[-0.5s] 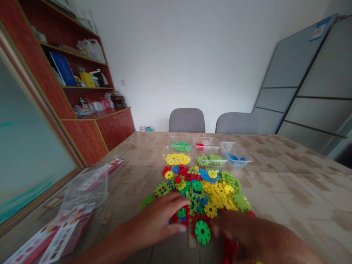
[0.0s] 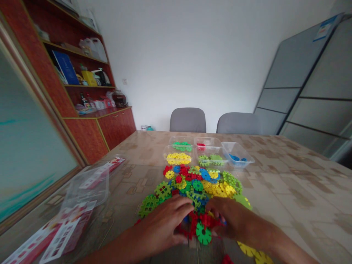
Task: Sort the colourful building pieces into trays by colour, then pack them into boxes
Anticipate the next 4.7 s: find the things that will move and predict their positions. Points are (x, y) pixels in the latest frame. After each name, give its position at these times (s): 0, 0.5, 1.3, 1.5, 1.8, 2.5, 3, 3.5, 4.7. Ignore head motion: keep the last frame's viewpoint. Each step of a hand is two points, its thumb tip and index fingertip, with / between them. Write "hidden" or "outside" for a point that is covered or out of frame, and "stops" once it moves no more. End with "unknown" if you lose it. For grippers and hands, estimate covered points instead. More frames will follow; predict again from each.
bunch of red building pieces: (206, 220) (206, 217) (198, 220) (203, 208) (211, 150) (211, 141) (205, 145) stops
left hand: (186, 244)/(197, 212) (183, 243)/(190, 220) (191, 240)/(195, 197) (185, 210)/(191, 192) (182, 203)/(191, 195) (178, 193)/(186, 191) (172, 186)/(179, 186) (159, 193)/(163, 182) (178, 202)/(182, 190)
right hand: (217, 231)/(210, 220) (208, 237)/(207, 223) (204, 228)/(199, 220) (207, 209)/(208, 206) (213, 151)/(217, 153) (212, 141)/(213, 139) (209, 142)/(209, 141) (226, 179)/(220, 179) (226, 195)/(213, 182)

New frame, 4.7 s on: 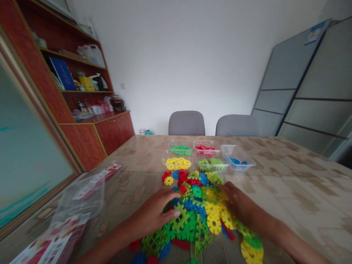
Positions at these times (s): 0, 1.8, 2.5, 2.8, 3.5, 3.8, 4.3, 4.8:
pile of colourful building pieces: (196, 209) (197, 218) (196, 211) stops
yellow snowflake disc: hidden hidden (230, 236) (230, 236) (230, 236) (230, 236) (232, 240) (235, 245)
yellow snowflake disc: hidden hidden hidden hidden hidden hidden (226, 201) (234, 203)
left hand: (178, 212)/(182, 198) outside/(171, 230) (172, 213)/(179, 196) (178, 253)/(178, 243) (218, 240)/(222, 251) (228, 254)/(231, 233) outside/(230, 234) (236, 256)/(236, 248)
right hand: (228, 202)/(214, 188) outside/(242, 226) (235, 212)/(230, 212) outside/(236, 235) (235, 210)/(240, 217) (235, 211)/(237, 215) (226, 208)/(226, 201) (232, 208)/(234, 209)

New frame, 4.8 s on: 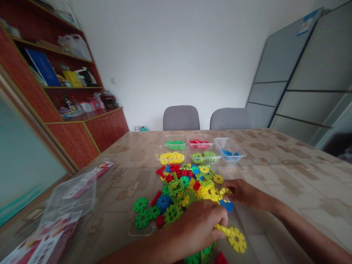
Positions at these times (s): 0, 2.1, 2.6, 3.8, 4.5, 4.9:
yellow snowflake disc: (223, 230) (169, 156) hidden hidden hidden hidden
yellow snowflake disc: (224, 192) (177, 153) hidden hidden hidden hidden
left hand: (225, 239)/(225, 232) (167, 152)/(166, 150) (179, 192)/(184, 185) (167, 191)/(174, 183) (165, 187)/(172, 176) (165, 193)/(178, 173)
right hand: (222, 196)/(225, 197) (186, 155)/(186, 156) (204, 193)/(200, 191) (188, 193)/(184, 192) (187, 208)/(177, 186) (182, 212)/(172, 190)

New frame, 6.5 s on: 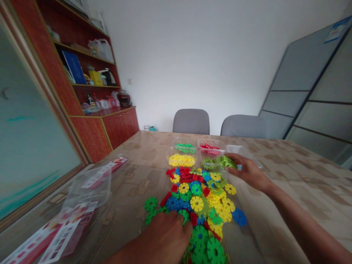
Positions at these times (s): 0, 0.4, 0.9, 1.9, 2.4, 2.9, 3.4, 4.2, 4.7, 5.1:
bunch of light green lattice pieces: (225, 162) (222, 154) (218, 159) (218, 159) hidden hidden hidden hidden hidden hidden
light green lattice piece: (186, 199) (189, 209) (202, 157) hidden hidden hidden hidden hidden hidden hidden
light green square window piece: (186, 228) (187, 214) (202, 158) hidden hidden hidden hidden hidden hidden hidden
bunch of green snowflake discs: hidden hidden (183, 218) (183, 218) (183, 218) (182, 223) (182, 228) (179, 219) (179, 221) (186, 233)
green snowflake disc: hidden hidden hidden (200, 236) (200, 236) hidden hidden (203, 244) (199, 243) (201, 239)
left hand: (175, 257)/(187, 236) (181, 226)/(192, 202) (200, 167)/(202, 160) (177, 177)/(182, 175) (165, 230)/(178, 206) (185, 249)/(193, 229) (180, 255)/(188, 231) (174, 220)/(184, 210) (179, 229)/(181, 220) (184, 240)/(190, 235)
right hand: (225, 167)/(222, 156) (221, 159)/(217, 152) (228, 155)/(223, 152) (225, 158)/(219, 159) (226, 197)/(226, 206) unknown

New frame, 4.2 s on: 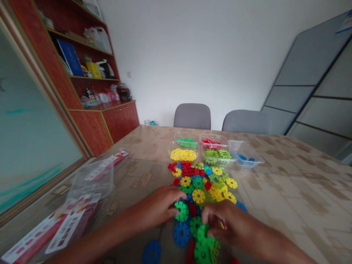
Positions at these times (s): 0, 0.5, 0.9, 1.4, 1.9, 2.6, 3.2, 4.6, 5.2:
bunch of green snowflake discs: (181, 211) (182, 213) (189, 224) (186, 218) (185, 216) (186, 219) (183, 224) (185, 220) (189, 221)
green snowflake disc: (205, 235) (202, 234) (203, 229) (202, 223) (203, 217) (205, 221) (209, 240) hidden (201, 227)
left hand: (176, 212)/(186, 203) (182, 221)/(184, 212) (187, 230)/(192, 226) (187, 222)/(191, 217) (178, 218)/(184, 212) (177, 217)/(183, 213) (178, 228)/(184, 218) (177, 223)/(182, 219) (181, 223)/(187, 216)
right hand: (212, 234)/(206, 229) (212, 246)/(200, 222) (208, 244)/(197, 224) (206, 234)/(200, 223) (203, 229)/(195, 220) (210, 226)/(200, 220) (217, 248)/(205, 243) unknown

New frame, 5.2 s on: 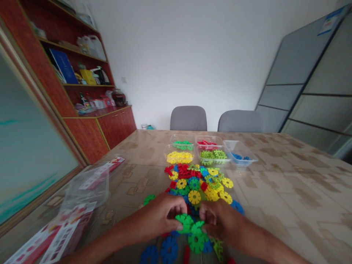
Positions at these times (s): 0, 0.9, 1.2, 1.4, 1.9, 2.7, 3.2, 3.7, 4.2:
bunch of green snowflake discs: (185, 224) (184, 139) (186, 143) (186, 143) hidden hidden hidden hidden hidden
light green solid gear piece: hidden hidden hidden (204, 201) (204, 201) (208, 209) (204, 214) stops
left hand: (178, 226)/(183, 219) (186, 140)/(185, 139) (185, 145)/(184, 141) (176, 171)/(177, 167) (170, 219)/(179, 202) (169, 204)/(175, 196) (167, 225)/(176, 211) (165, 221)/(173, 214) (164, 223)/(172, 212)
right hand: (209, 230)/(205, 227) (207, 200)/(207, 203) (211, 196)/(208, 199) (214, 199)/(211, 201) (217, 202)/(214, 206) (208, 219)/(203, 200) (215, 211)/(208, 206) (225, 209)/(219, 210) (223, 203)/(210, 193)

